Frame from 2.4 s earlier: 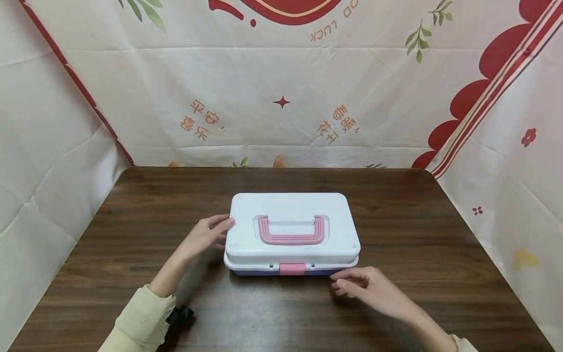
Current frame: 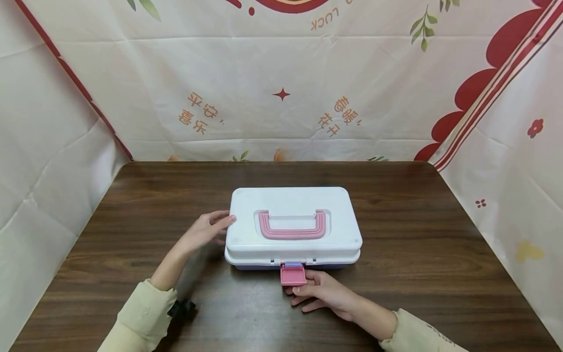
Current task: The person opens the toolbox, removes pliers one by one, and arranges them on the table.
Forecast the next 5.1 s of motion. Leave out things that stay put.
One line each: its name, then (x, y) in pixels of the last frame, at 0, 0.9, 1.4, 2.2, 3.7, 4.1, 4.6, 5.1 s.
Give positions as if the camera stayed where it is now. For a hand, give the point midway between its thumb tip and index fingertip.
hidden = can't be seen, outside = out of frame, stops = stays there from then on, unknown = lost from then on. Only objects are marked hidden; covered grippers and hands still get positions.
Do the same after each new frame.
white and purple toolbox: (292, 229) (293, 229) (293, 230) (291, 230) (293, 225) (292, 223) (292, 218) (291, 210)
left hand: (242, 215) (243, 215) (240, 218) (246, 246) (247, 221) (247, 206) (247, 180) (238, 164)
right hand: (301, 284) (307, 284) (336, 257) (352, 247) (358, 223) (359, 207) (356, 180) (354, 153)

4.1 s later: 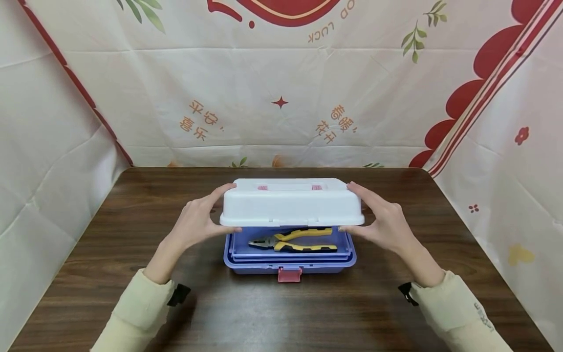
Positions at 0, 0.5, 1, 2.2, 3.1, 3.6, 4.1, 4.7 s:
white and purple toolbox: (290, 225) (290, 220) (290, 213) stops
left hand: (247, 209) (246, 184) (238, 168) (242, 172) (244, 177) (246, 181) stops
right hand: (355, 210) (352, 184) (349, 158) (348, 169) (344, 176) (343, 182) stops

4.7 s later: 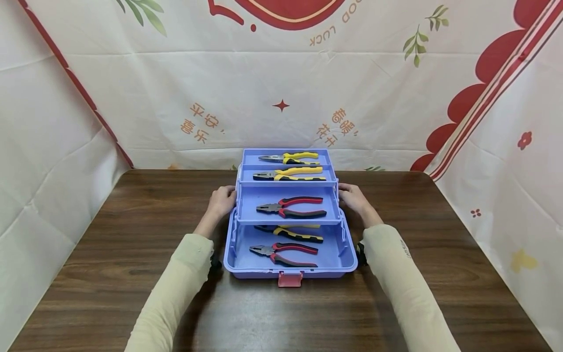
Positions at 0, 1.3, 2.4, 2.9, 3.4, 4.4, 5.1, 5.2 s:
yellow needle-nose pliers: (289, 158) (289, 158) (289, 158) (288, 159) (288, 159) (288, 160) (293, 151) (295, 148)
left hand: (246, 188) (250, 216) stops
right hand: (344, 187) (333, 136) (299, 148) (296, 154) (295, 157) (293, 160) (296, 149) (297, 145)

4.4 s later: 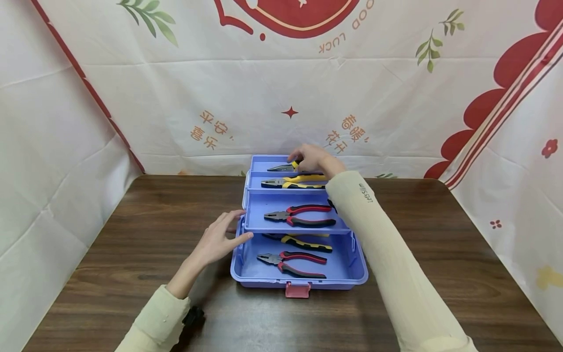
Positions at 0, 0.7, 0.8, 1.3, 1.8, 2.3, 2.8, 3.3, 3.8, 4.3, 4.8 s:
yellow needle-nose pliers: (296, 166) (301, 157) (303, 154) (317, 148) (336, 151) (355, 162) (368, 175) (375, 194) (373, 215) (369, 229) (370, 230)
right hand: (301, 167) (304, 155) (306, 152) (322, 142) (340, 143) (361, 150) (375, 165) (382, 185) (379, 207) (375, 221) (377, 224)

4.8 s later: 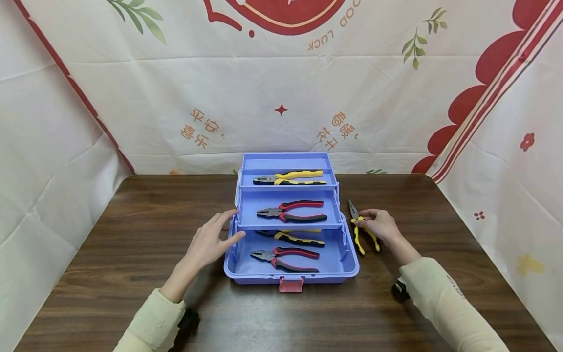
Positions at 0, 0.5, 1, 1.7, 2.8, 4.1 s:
right hand: (367, 218) (371, 219) (374, 199) (329, 158) (287, 173) (284, 180)

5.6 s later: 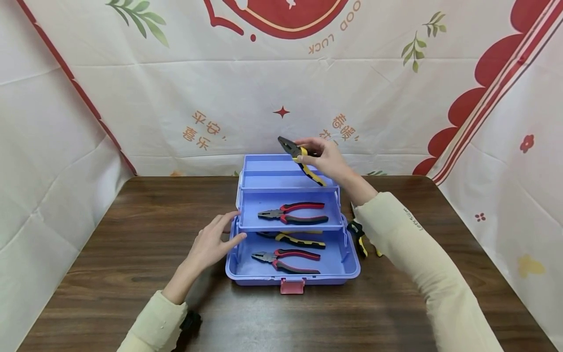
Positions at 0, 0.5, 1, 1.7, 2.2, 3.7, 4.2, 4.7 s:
yellow combination pliers: (303, 157) (334, 150) (357, 172) (380, 199) (392, 216) (381, 229) stops
right hand: (305, 150) (339, 137) (362, 157) (386, 185) (398, 201) (388, 218) (381, 191) (332, 185)

